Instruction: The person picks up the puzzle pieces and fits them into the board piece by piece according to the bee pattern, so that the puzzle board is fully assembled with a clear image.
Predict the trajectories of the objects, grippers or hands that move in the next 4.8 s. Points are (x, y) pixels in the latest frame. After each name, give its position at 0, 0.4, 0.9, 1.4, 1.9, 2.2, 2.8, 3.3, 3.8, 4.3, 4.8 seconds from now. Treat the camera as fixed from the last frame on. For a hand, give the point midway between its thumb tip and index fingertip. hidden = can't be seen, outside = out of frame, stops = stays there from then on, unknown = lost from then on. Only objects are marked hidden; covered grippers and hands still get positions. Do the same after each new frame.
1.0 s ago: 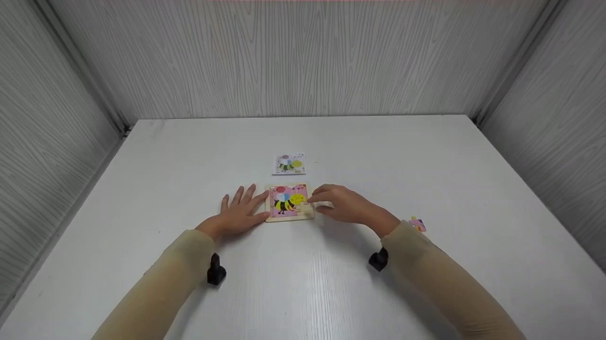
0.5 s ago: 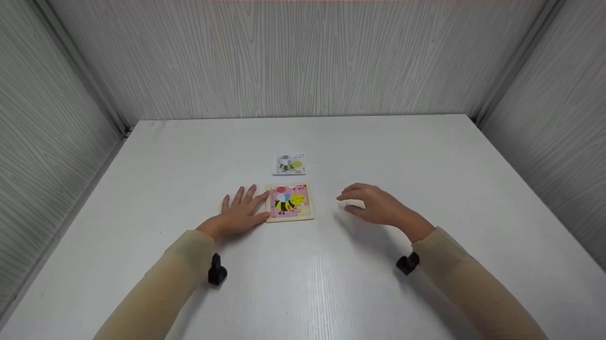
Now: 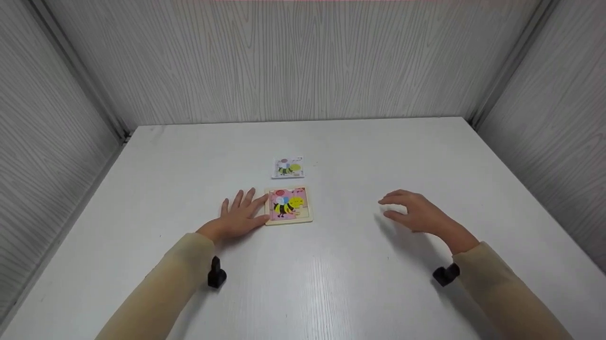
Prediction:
small pink and yellow puzzle piece: (415, 226) (415, 226) (415, 226) (414, 226) (392, 218) (374, 213) (340, 210) (315, 212) (301, 213) stops
right hand: (378, 205) (404, 213) (416, 224) (415, 225) (394, 215) (377, 211) (343, 208) (318, 210) (304, 209) stops

